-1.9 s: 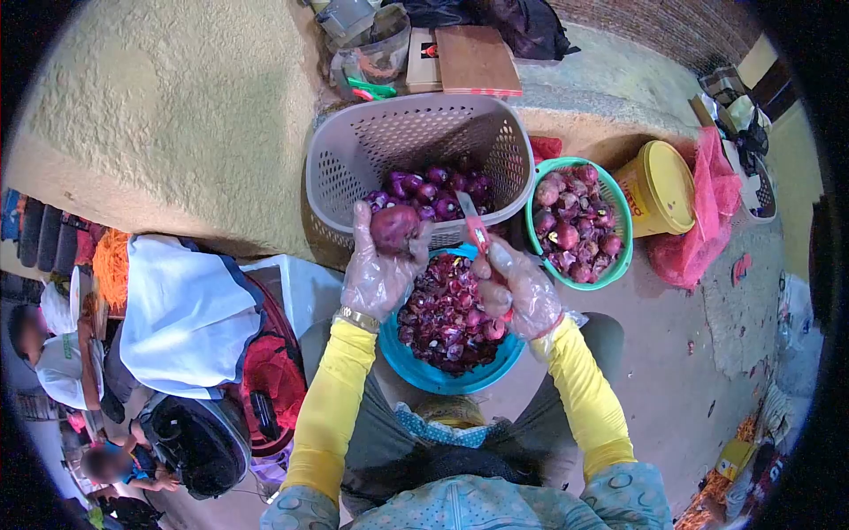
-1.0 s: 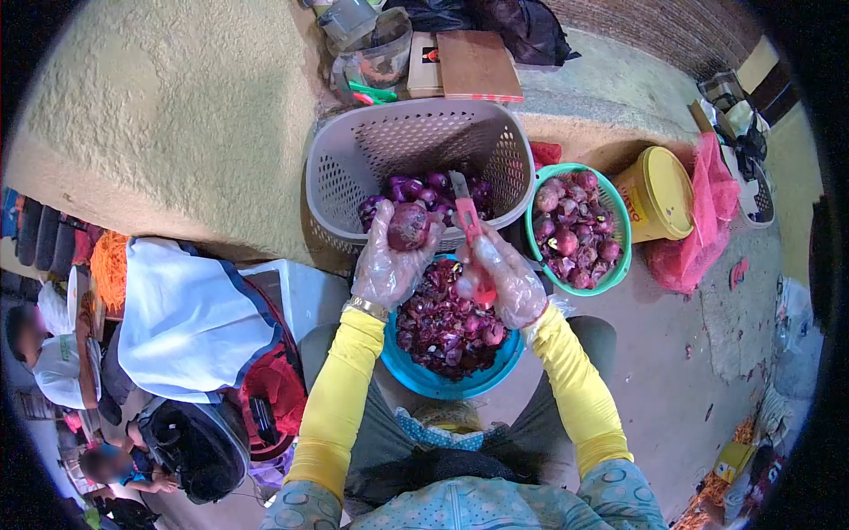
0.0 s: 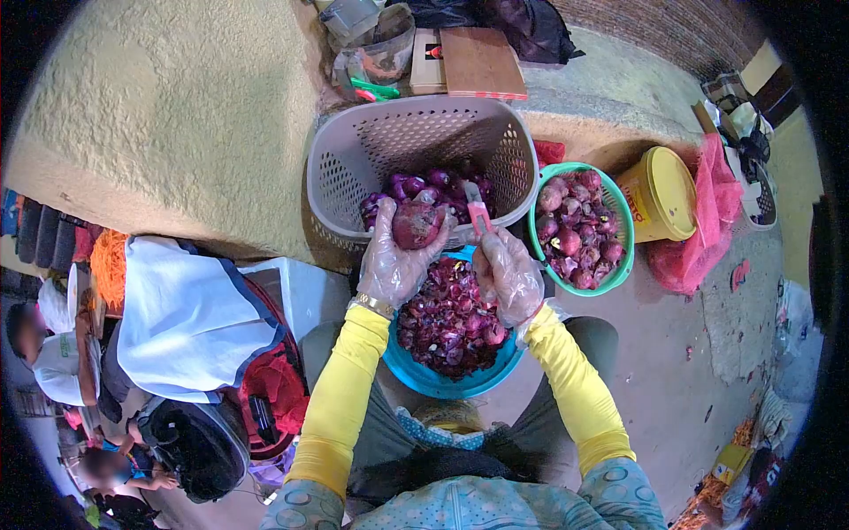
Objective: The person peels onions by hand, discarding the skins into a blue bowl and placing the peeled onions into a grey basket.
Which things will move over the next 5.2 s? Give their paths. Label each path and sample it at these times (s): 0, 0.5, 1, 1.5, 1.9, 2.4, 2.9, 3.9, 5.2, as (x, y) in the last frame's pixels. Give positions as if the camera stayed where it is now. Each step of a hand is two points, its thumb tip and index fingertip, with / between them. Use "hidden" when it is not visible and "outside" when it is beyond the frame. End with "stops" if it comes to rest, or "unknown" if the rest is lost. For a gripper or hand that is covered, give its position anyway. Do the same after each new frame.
large red onion: (417, 225) (427, 240) (450, 256) (448, 260) (449, 264) (441, 260) (443, 264) (433, 257) (431, 260)
red-handled knife: (480, 223) (473, 236) (482, 250) (477, 251) (476, 256) (473, 258) (472, 259) (464, 257) (463, 256)
left hand: (385, 199)/(415, 195) (401, 206)/(426, 205) (442, 232)/(459, 235) (436, 231)/(456, 232) (435, 236)/(463, 242) (424, 237)/(446, 232) (448, 255)/(444, 229) (413, 229)/(426, 224) (416, 227)/(434, 231)
right hand: (489, 233)/(478, 256) (472, 240)/(468, 230) (450, 293)/(481, 249) (450, 296)/(479, 253) (449, 297)/(479, 259) (445, 285)/(476, 258) (446, 291)/(454, 234) (438, 285)/(450, 241) (436, 287)/(439, 234)

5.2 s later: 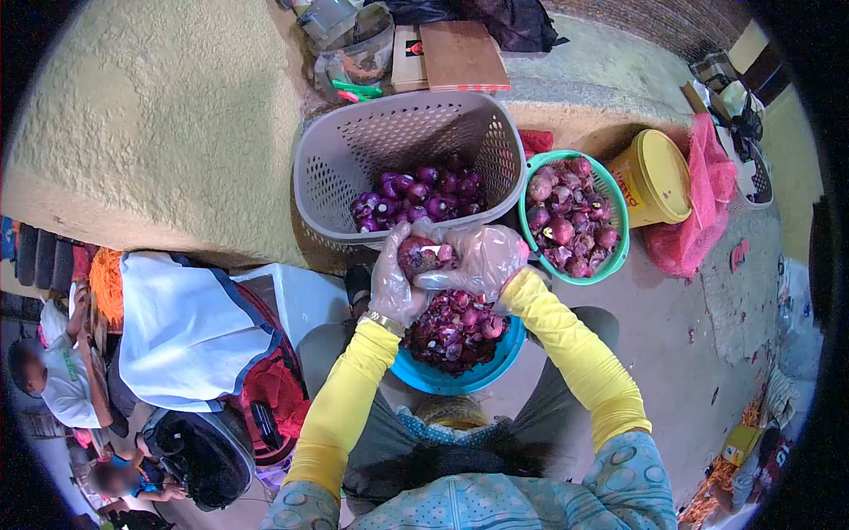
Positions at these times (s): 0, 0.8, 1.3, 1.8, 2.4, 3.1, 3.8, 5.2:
left hand: (402, 226)/(421, 228) (405, 231)/(420, 226) (388, 229)/(404, 221) (397, 231)/(408, 224) (405, 231)/(415, 227) (390, 225)/(413, 220) (396, 219)/(420, 220) (388, 216)/(418, 210)
right hand: (424, 284)/(425, 231) (420, 285)/(420, 234) (419, 271)/(435, 256) (415, 279)/(434, 245) (419, 281)/(422, 236) (413, 278)/(437, 257) (422, 280)/(444, 257) (423, 274)/(443, 253)

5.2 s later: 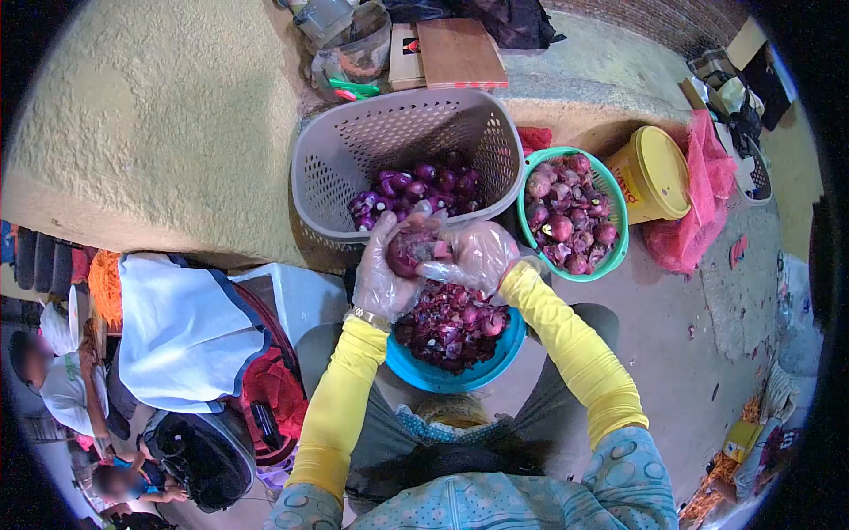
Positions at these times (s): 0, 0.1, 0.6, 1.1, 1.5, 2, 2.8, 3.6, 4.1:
large red onion: (410, 252) (416, 252) (402, 244) (404, 241) (406, 249) (401, 243) (382, 251) (402, 236) (424, 259)
red-handled knife: (446, 249) (446, 251) (434, 252) (436, 250) (441, 248) (431, 255) (466, 277) (471, 216) (458, 248)
left hand: (386, 215)/(416, 208) (401, 219)/(427, 218) (375, 223)/(392, 200) (370, 224)/(396, 207) (382, 211)/(413, 208) (365, 219)/(391, 210) (337, 219)/(377, 212) (375, 210)/(403, 205) (401, 213)/(440, 231)
right hand: (422, 272)/(442, 251) (422, 272)/(440, 244) (407, 266)/(428, 266) (409, 271)/(433, 254) (414, 269)/(435, 254) (405, 263)/(426, 274) (453, 312)/(476, 293) (461, 229)/(468, 216) (442, 294)/(458, 246)

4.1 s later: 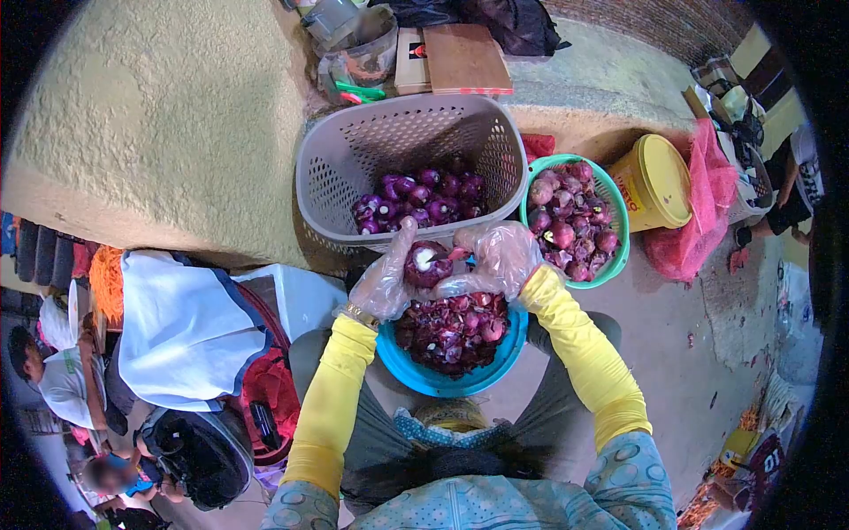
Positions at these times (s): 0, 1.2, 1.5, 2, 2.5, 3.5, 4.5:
large red onion: (427, 264) (426, 264) (422, 263) (403, 246) (411, 247) (424, 267) (424, 276)
red-handled knife: (460, 253) (456, 279) (451, 293) (443, 291) (452, 300) (462, 259) (460, 271)
left hand: (405, 218)/(443, 236) (420, 235)/(432, 236) (415, 232)/(429, 232) (383, 219)/(405, 220) (393, 224)/(406, 220) (419, 229)/(434, 250) (431, 232)/(441, 256)
right hand: (444, 298)/(461, 252) (437, 301)/(458, 282) (435, 315)/(460, 296) (430, 319)/(467, 305) (439, 329)/(472, 301) (445, 291)/(473, 262) (441, 291)/(462, 279)

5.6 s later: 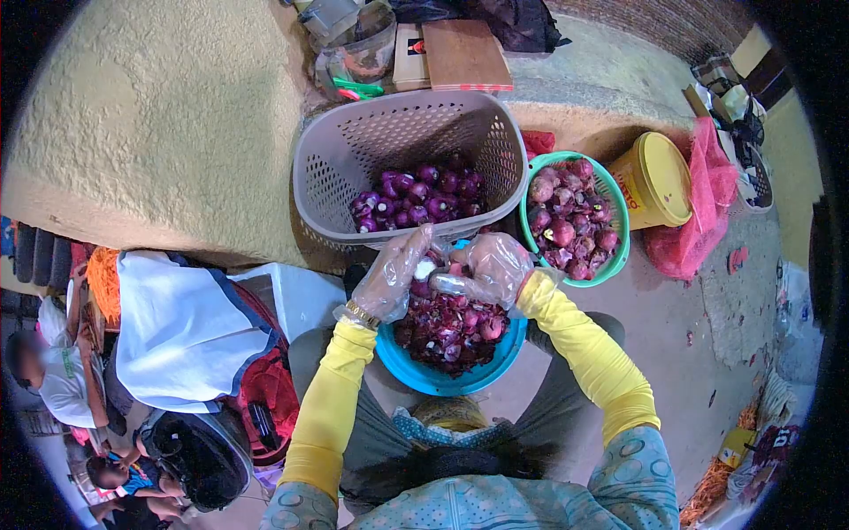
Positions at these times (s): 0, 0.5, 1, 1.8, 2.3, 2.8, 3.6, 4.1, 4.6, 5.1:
large red onion: (424, 274) (420, 267) (424, 282) (420, 267) (418, 247) (423, 253) (421, 249) (424, 248) (422, 242) (424, 241)
red-handled knife: (458, 269) (459, 267) (457, 276) (455, 293) (457, 274) (463, 247) (465, 262) (465, 245) (462, 258) (464, 245)
left hand: (428, 231)/(440, 252) (414, 223)/(429, 249) (437, 256)/(436, 265) (425, 259)/(428, 244) (399, 217)/(422, 223) (410, 252)/(428, 220) (421, 249)/(426, 220) (429, 248)/(428, 223) (409, 225)/(423, 208) (415, 230)/(423, 215)
right hand: (438, 288)/(461, 274) (443, 292)/(466, 275) (442, 301)/(462, 274) (439, 318)/(464, 297) (438, 300)/(465, 276) (439, 275)/(464, 251) (441, 284)/(468, 269) (440, 270)/(465, 253) (443, 275)/(466, 266) (441, 262)/(464, 247)

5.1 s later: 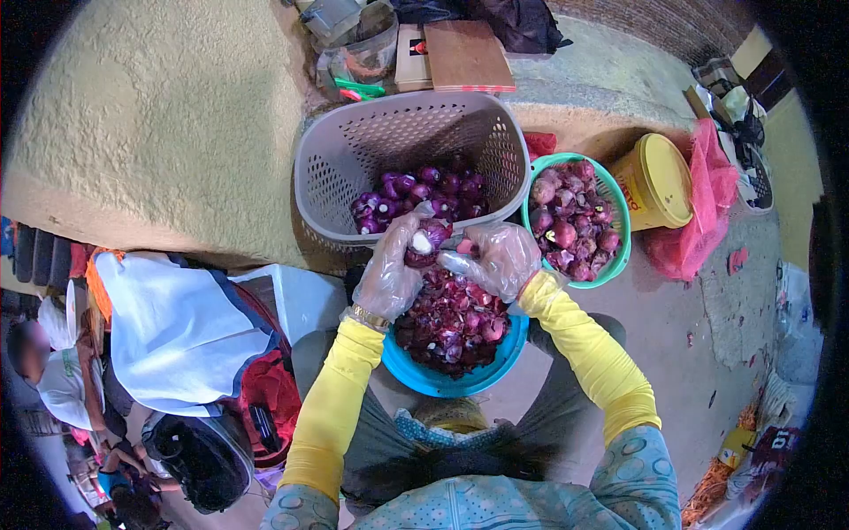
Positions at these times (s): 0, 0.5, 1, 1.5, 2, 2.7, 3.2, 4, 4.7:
large red onion: (427, 242) (423, 239) (429, 241) (431, 236) (424, 229) (404, 203) (416, 207) (424, 210) (428, 214)
red-handled knife: (467, 246) (470, 247) (469, 241) (462, 245) (462, 260) (451, 223) (453, 211) (452, 214) (454, 234)
left hand: (418, 231)/(426, 216) (414, 228)/(423, 214) (446, 264)/(434, 216) (416, 222)/(431, 206) (408, 216)/(419, 199) (384, 176)/(408, 170) (405, 185)/(423, 176) (432, 220)/(425, 183) (436, 228)/(433, 186)
right hand: (445, 264)/(467, 249) (448, 264)/(471, 251) (444, 266)/(471, 248) (442, 257)/(464, 248) (444, 282)/(464, 269) (430, 251)/(454, 238) (427, 237)/(460, 218) (426, 230)/(447, 218) (432, 247)/(456, 240)

